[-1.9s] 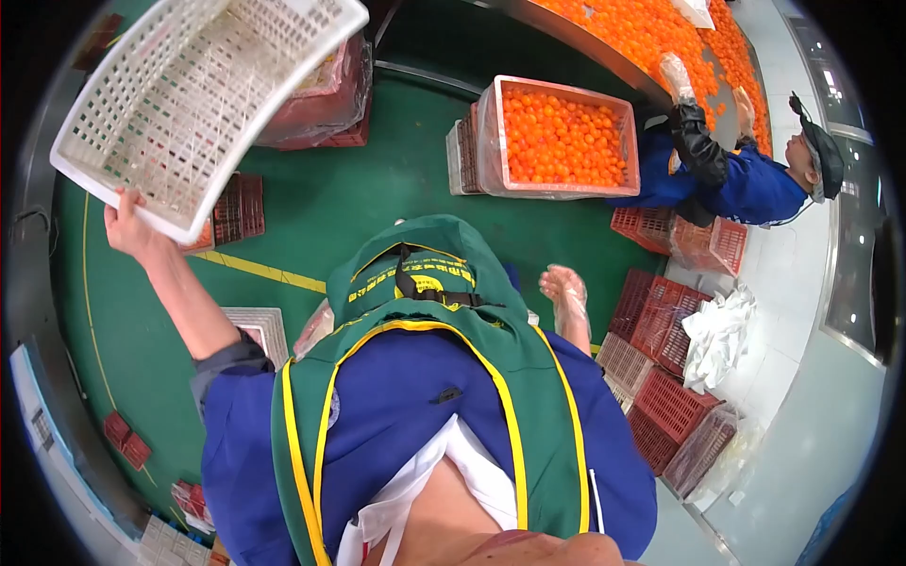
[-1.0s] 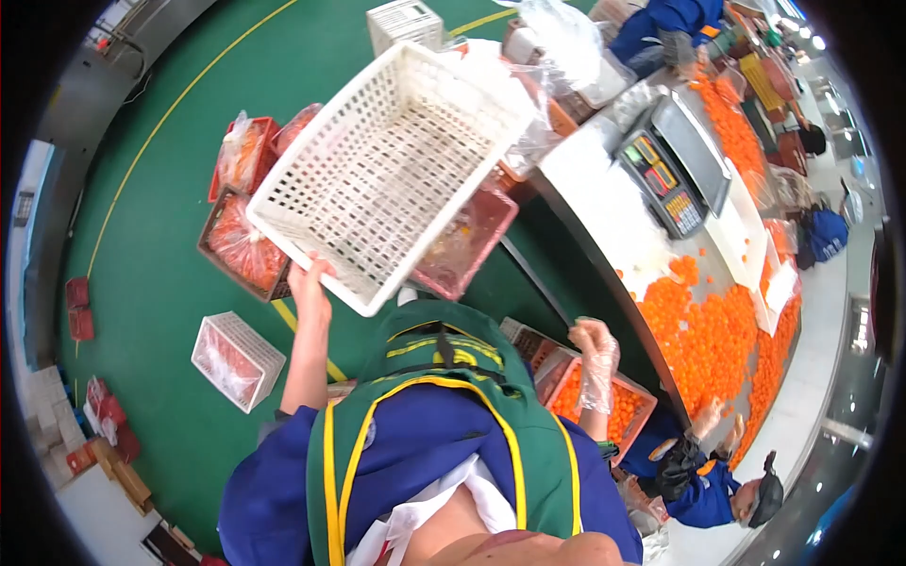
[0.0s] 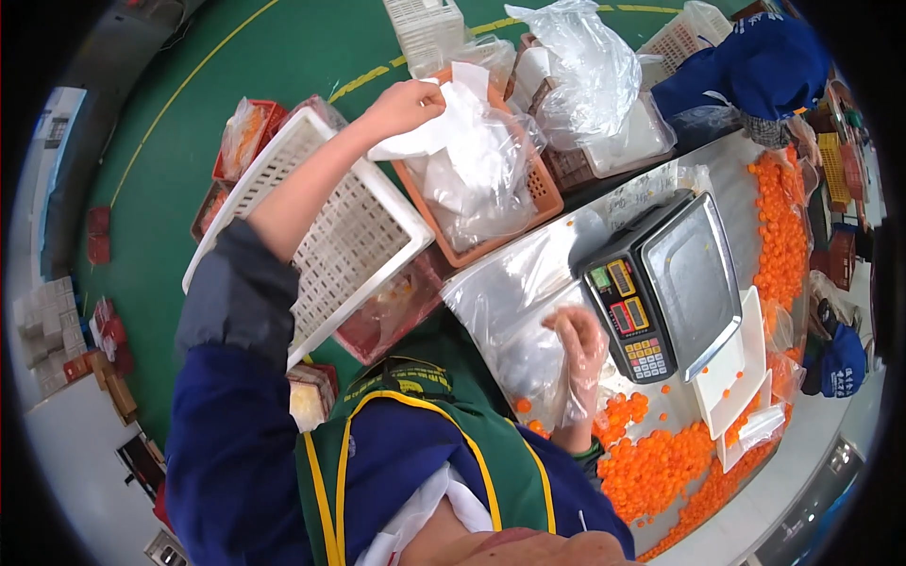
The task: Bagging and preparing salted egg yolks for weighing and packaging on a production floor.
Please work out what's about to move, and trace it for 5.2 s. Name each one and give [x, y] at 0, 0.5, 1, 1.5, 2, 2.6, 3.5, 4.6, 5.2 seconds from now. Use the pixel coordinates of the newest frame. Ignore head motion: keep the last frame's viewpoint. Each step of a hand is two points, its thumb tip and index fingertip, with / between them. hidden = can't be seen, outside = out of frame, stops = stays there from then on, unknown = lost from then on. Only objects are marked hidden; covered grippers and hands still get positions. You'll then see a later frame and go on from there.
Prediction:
large clear plastic liner bag: hidden hidden hidden hidden hidden hidden [458, 154] [371, 125] [204, 240]
small crumpled clear plastic bag: [488, 177] [491, 182] [561, 289] [579, 378] stops
bundle of white plastic bags: [439, 125] [451, 115] [451, 115] [451, 115] [447, 136] [449, 144] [480, 169] [487, 173] [487, 173]
left hand: [441, 110]/[437, 108] [479, 153]/[485, 153] [537, 209]/[529, 216] [569, 234]/[568, 226] [481, 167]/[480, 161] [468, 170]/[469, 172] [425, 148]/[423, 140] outside unknown
right hand: [560, 322]/[559, 313] [582, 326]/[580, 320] [700, 367]/[703, 362] [722, 382]/[715, 381] [718, 384]/[716, 381] [708, 364]/[698, 371] [687, 364]/[691, 358] [662, 321]/[662, 319] [421, 276]/[445, 182]

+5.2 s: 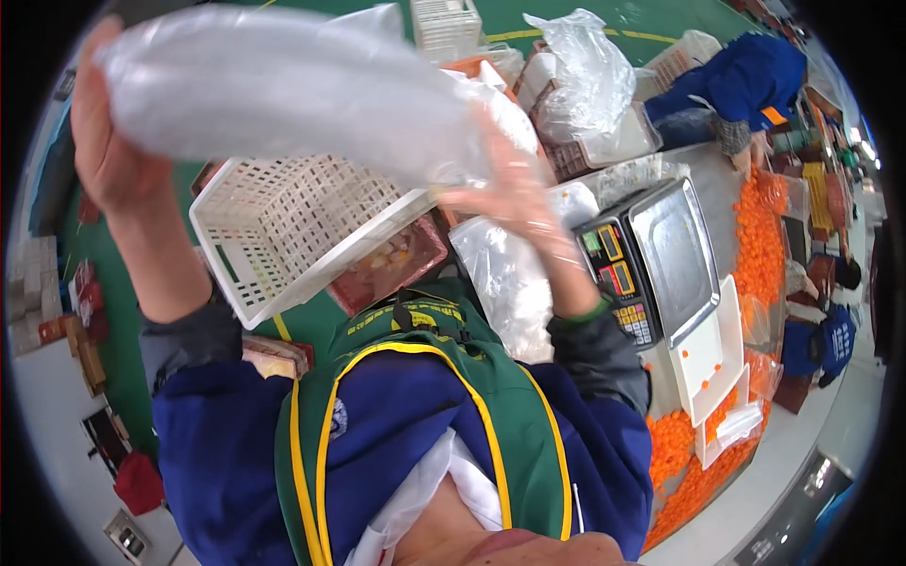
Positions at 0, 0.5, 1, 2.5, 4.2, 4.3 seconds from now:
large clear plastic liner bag: [290, 92] [356, 264] [440, 262] [453, 247] stops
bundle of white plastic bags: [503, 113] [482, 97] [448, 104] [454, 97] stops
left hand: [86, 83]/[124, 36] [524, 153]/[529, 141] [476, 151]/[470, 152] [502, 183]/[498, 181] [505, 140]/[506, 138] [508, 140]/[509, 138]
right hand: [443, 193]/[472, 121] [434, 290]/[420, 262] [484, 280]/[477, 255] [494, 273]/[489, 251] [484, 284]/[477, 265] [484, 286]/[477, 267]

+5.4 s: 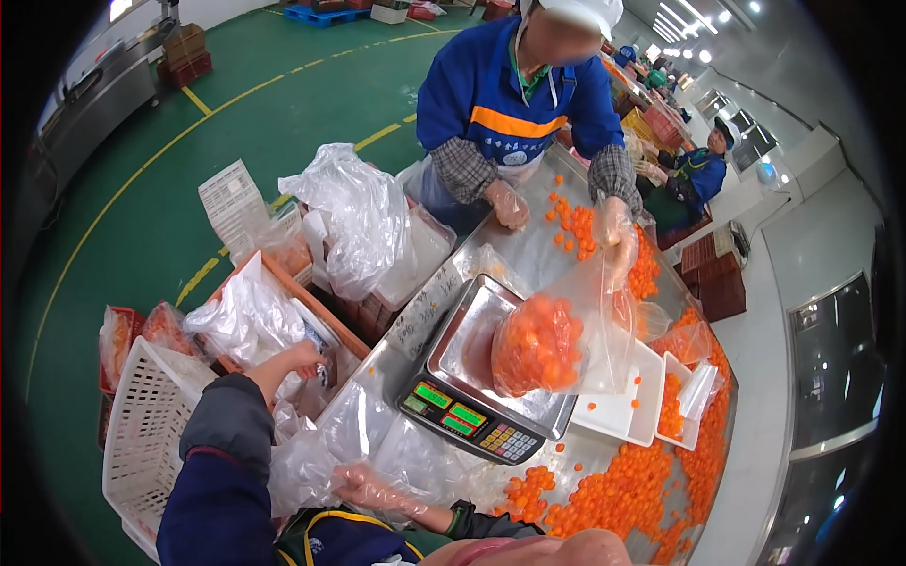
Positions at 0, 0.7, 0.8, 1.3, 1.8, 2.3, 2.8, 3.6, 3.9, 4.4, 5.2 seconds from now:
large clear plastic liner bag: [304, 470] [290, 468] [288, 466] [273, 447] [297, 421] [246, 391] [219, 383] [199, 407] [205, 419] [208, 419] [203, 404]
left hand: [326, 363]/[317, 367] [330, 339]/[329, 343] [330, 336]/[329, 341] [296, 365]/[303, 371] [244, 405]/[255, 372] [159, 348]/[151, 313] [105, 327]/[101, 298] [268, 495]/[268, 484] [239, 499]/[248, 500] [234, 499]/[242, 503] [242, 482]/[242, 480]
right hand: [334, 491]/[328, 481] [334, 493]/[319, 481] [332, 493]/[319, 480] [340, 470]/[330, 453] [400, 416]/[397, 401] [400, 388]/[397, 376] [403, 353]/[399, 348] [284, 457]/[278, 427] [320, 408]/[326, 396] [316, 405]/[327, 393] [310, 409]/[317, 395]

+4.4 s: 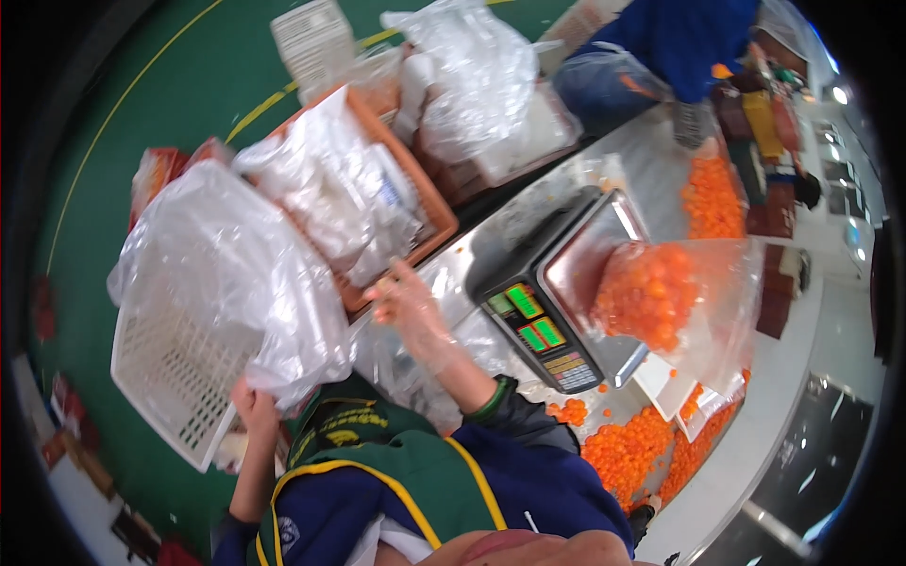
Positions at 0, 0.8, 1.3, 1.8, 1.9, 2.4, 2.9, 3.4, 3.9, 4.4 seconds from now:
large clear plastic liner bag: [241, 283] [238, 269] [239, 265] [232, 266] [235, 268] [232, 277] [232, 270] [223, 274] stops
left hand: [258, 381]/[267, 385] [273, 367]/[273, 365] [284, 363]/[274, 356] [293, 362]/[285, 352] [293, 363]/[286, 354] [297, 370]/[288, 360] [299, 371]/[294, 372] [268, 374]/[274, 382] [270, 372]/[274, 382] [280, 365]/[284, 371]
right hand: [382, 280]/[392, 262] [374, 285]/[380, 263] [370, 282]/[368, 260] [350, 326]/[342, 312] [349, 327]/[343, 314] [335, 332]/[329, 324] [339, 332]/[329, 325] [365, 291]/[366, 270] [352, 326]/[349, 308] [339, 345]/[334, 335]

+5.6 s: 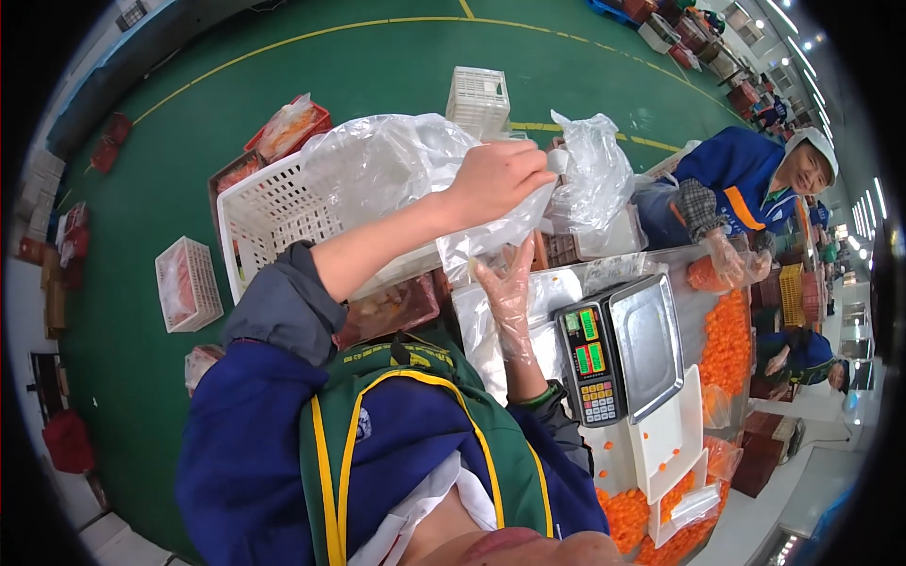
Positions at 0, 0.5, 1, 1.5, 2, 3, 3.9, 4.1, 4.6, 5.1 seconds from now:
large clear plastic liner bag: [418, 177] [442, 188] [465, 226] [455, 213] [472, 215] [394, 230] [413, 261] [397, 265] [393, 294] [430, 308]
left hand: [549, 177]/[534, 174] [550, 184]/[523, 192] [528, 267]/[512, 271] [504, 245]/[492, 257] [356, 87]/[360, 94] [249, 138]/[272, 124] [221, 166]/[229, 194] [193, 181]/[205, 196] [268, 218]/[271, 169] [400, 226]/[424, 198]
right hand: [477, 265]/[531, 233] [569, 254]/[568, 244] [511, 270]/[515, 280] [500, 283]/[505, 288] [549, 305]/[551, 306] [452, 285]/[482, 248] [594, 316]/[596, 315] [610, 332]/[607, 340] [617, 332]/[607, 321] [591, 332]/[589, 313]

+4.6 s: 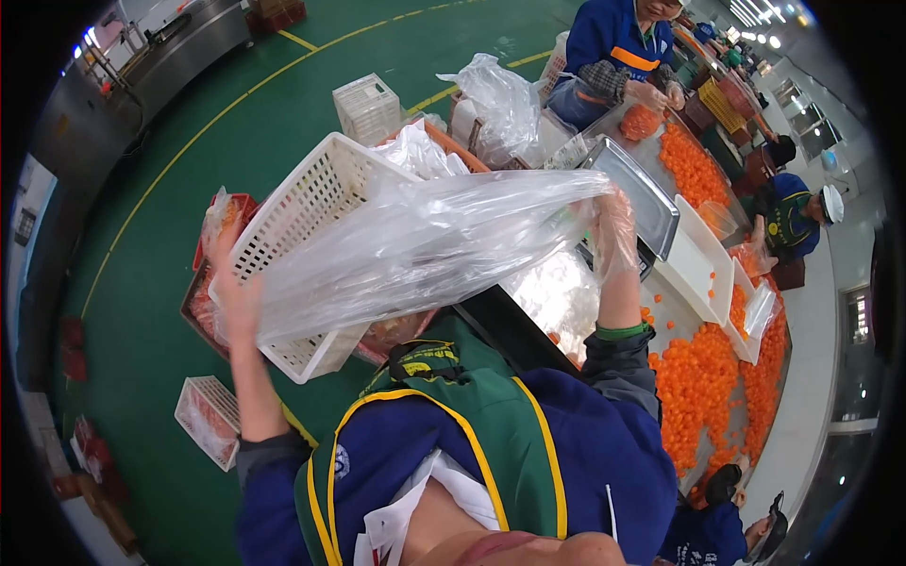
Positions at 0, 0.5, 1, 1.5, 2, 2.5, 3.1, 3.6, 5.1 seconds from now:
white perforated plastic crate: [323, 255] [323, 255] [323, 255] [323, 255] [323, 255] [323, 255] [323, 255] [323, 255] [338, 266]
large clear plastic liner bag: [418, 255] [455, 241] [393, 233] [377, 247] [227, 306] [281, 229] [354, 277] [322, 232] [340, 271]
left hand: [266, 273]/[247, 228] [388, 202]/[395, 165] [258, 164]/[264, 160] [245, 259]/[245, 277] [57, 381]/[78, 386] [143, 399]/[146, 415] [202, 419]/[215, 418] [169, 321]/[174, 318] [327, 383]/[331, 380]
right hand: [599, 177]/[587, 176] [583, 175]/[572, 167] [512, 193]/[516, 166] [477, 141]/[504, 69] [412, 124]/[413, 117] [445, 37]/[433, 44] [440, 129]/[433, 132] [427, 106]/[421, 105] [455, 209]/[448, 209]

